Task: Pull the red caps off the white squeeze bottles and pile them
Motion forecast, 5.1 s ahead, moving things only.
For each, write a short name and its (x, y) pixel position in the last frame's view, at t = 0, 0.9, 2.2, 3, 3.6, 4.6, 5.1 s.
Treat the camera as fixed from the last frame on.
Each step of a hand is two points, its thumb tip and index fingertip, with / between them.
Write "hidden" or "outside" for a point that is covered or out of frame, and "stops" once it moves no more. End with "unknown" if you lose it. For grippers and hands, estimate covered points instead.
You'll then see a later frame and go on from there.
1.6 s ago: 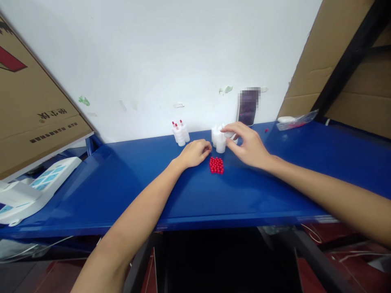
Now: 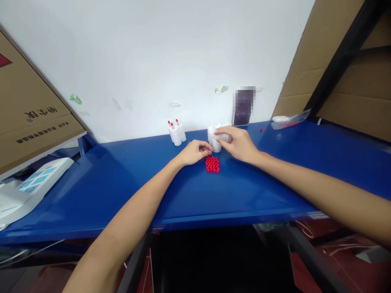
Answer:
white squeeze bottle: (222, 138) (223, 136) (230, 130) stops
left hand: (210, 152)/(213, 152) (210, 154)/(215, 152) (173, 130)/(162, 114) (180, 134)/(173, 120) (181, 135)/(175, 122) (182, 137)/(177, 126) (181, 138)/(176, 127)
right hand: (218, 139)/(213, 135) (223, 140)/(215, 138) (221, 141)/(217, 140) (215, 147)/(209, 150) (214, 149)/(208, 153) (221, 143)/(219, 147) (221, 144)/(218, 148)

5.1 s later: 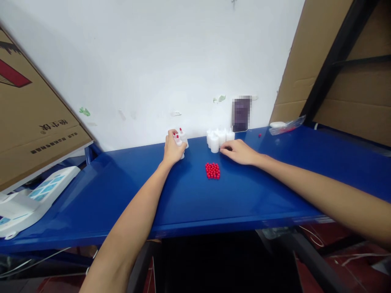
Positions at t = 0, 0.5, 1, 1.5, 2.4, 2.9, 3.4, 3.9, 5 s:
white squeeze bottle: (178, 142) (177, 143) (190, 146) (186, 146) (196, 152) (204, 156) (200, 152) (205, 155) (202, 151)
small red cap: (177, 136) (176, 137) (189, 141) (186, 139) (199, 145) (211, 151) (205, 147) hidden hidden
left hand: (183, 145)/(178, 135) (181, 145)/(177, 135) (194, 148)/(194, 132) (191, 146)/(185, 131) (205, 153)/(204, 150) (208, 159)/(205, 161) (207, 154)/(207, 152) (208, 158)/(209, 156) (205, 153)/(207, 147)
right hand: (222, 150)/(219, 154) (224, 149)/(220, 153) (225, 148)/(221, 153) (225, 147)/(222, 153) (223, 150)/(217, 153) (214, 153)/(209, 154) (211, 156)/(207, 148) (209, 154)/(214, 158) (213, 154)/(218, 159)

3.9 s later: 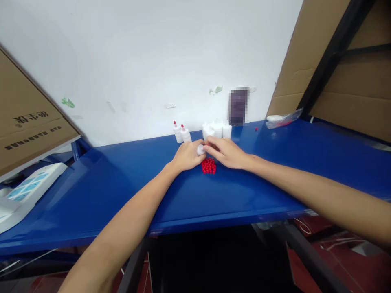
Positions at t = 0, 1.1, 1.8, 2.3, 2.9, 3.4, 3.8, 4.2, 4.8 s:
left hand: (203, 153)/(205, 150) (200, 147)/(202, 142) (203, 154)/(202, 147) (204, 153)/(201, 146) (204, 154)/(201, 146) (206, 155)/(202, 148) (206, 156)/(203, 150) stops
right hand: (204, 148)/(209, 152) (208, 149)/(214, 154) (216, 155)/(212, 155) (216, 157)/(211, 158) (213, 155)/(210, 158) (212, 157)/(209, 159) (212, 158)/(209, 161) (212, 161)/(207, 163) (212, 153)/(210, 153)

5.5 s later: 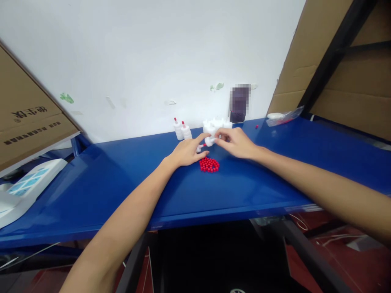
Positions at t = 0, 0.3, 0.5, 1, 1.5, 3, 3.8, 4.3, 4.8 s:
white squeeze bottle: (210, 141) (223, 141) (223, 141) (223, 141) (219, 140) stops
white squeeze bottle: (199, 149) (198, 147) hidden hidden hidden (211, 145) (201, 141) hidden hidden
small red cap: (202, 146) (203, 144) (201, 141) (202, 137) hidden (216, 142) (214, 149) (214, 153) (212, 155)
left hand: (208, 153)/(209, 137) (207, 149)/(208, 140) (200, 141)/(199, 148) (203, 139)/(203, 146) (204, 138)/(203, 148) (213, 147)/(212, 144) (205, 143)/(204, 138) (204, 137)/(203, 141) (203, 137)/(203, 140)
right hand: (215, 140)/(215, 142) (226, 137)/(228, 141) (226, 140)/(227, 142) (224, 141)/(226, 139) (224, 143)/(225, 143) (212, 138)/(221, 146) (213, 143)/(223, 149) (213, 155)/(214, 155) (216, 157)/(213, 158)

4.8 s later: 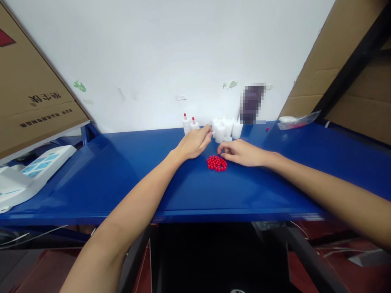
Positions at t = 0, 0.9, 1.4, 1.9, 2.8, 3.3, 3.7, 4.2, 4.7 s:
left hand: (212, 134)/(211, 137) (214, 139)/(212, 139) (214, 139)/(212, 139) (214, 139)/(211, 140) (214, 139)/(211, 140) (214, 140)/(212, 141) (215, 141)/(213, 142) (217, 142)/(216, 139) (220, 142)/(219, 137)
right hand: (222, 156)/(219, 157) (219, 155)/(214, 157) (219, 155)/(217, 157) (220, 155)/(217, 157) (224, 155)/(219, 155) (220, 156)/(220, 158) (218, 154)/(220, 157) (221, 147)/(223, 147) (221, 144)/(219, 144)

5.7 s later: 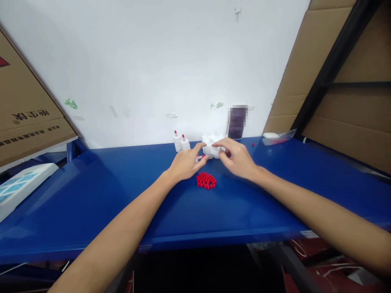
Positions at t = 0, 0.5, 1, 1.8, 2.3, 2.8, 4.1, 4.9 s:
white squeeze bottle: (212, 151) (220, 149) (220, 150) hidden hidden hidden (219, 152) (219, 152)
white squeeze bottle: (199, 160) (197, 159) (197, 157) (201, 158) (205, 160) hidden (208, 160) (207, 160)
small red cap: (204, 156) (202, 156) (202, 154) (206, 153) (212, 156) hidden (213, 170) (213, 168)
left hand: (207, 157)/(206, 147) (202, 158)/(201, 163) (201, 156)/(199, 162) (206, 157)/(204, 161) (209, 162)/(207, 166) (212, 161)/(211, 165) (211, 158)/(205, 167) (210, 159)/(204, 167)
right hand: (222, 152)/(211, 148) (224, 152)/(216, 145) (222, 155)/(215, 148) (217, 154)/(213, 154) (209, 160)/(214, 164) (211, 157)/(218, 163) (215, 170)/(213, 172) (216, 170)/(213, 171)

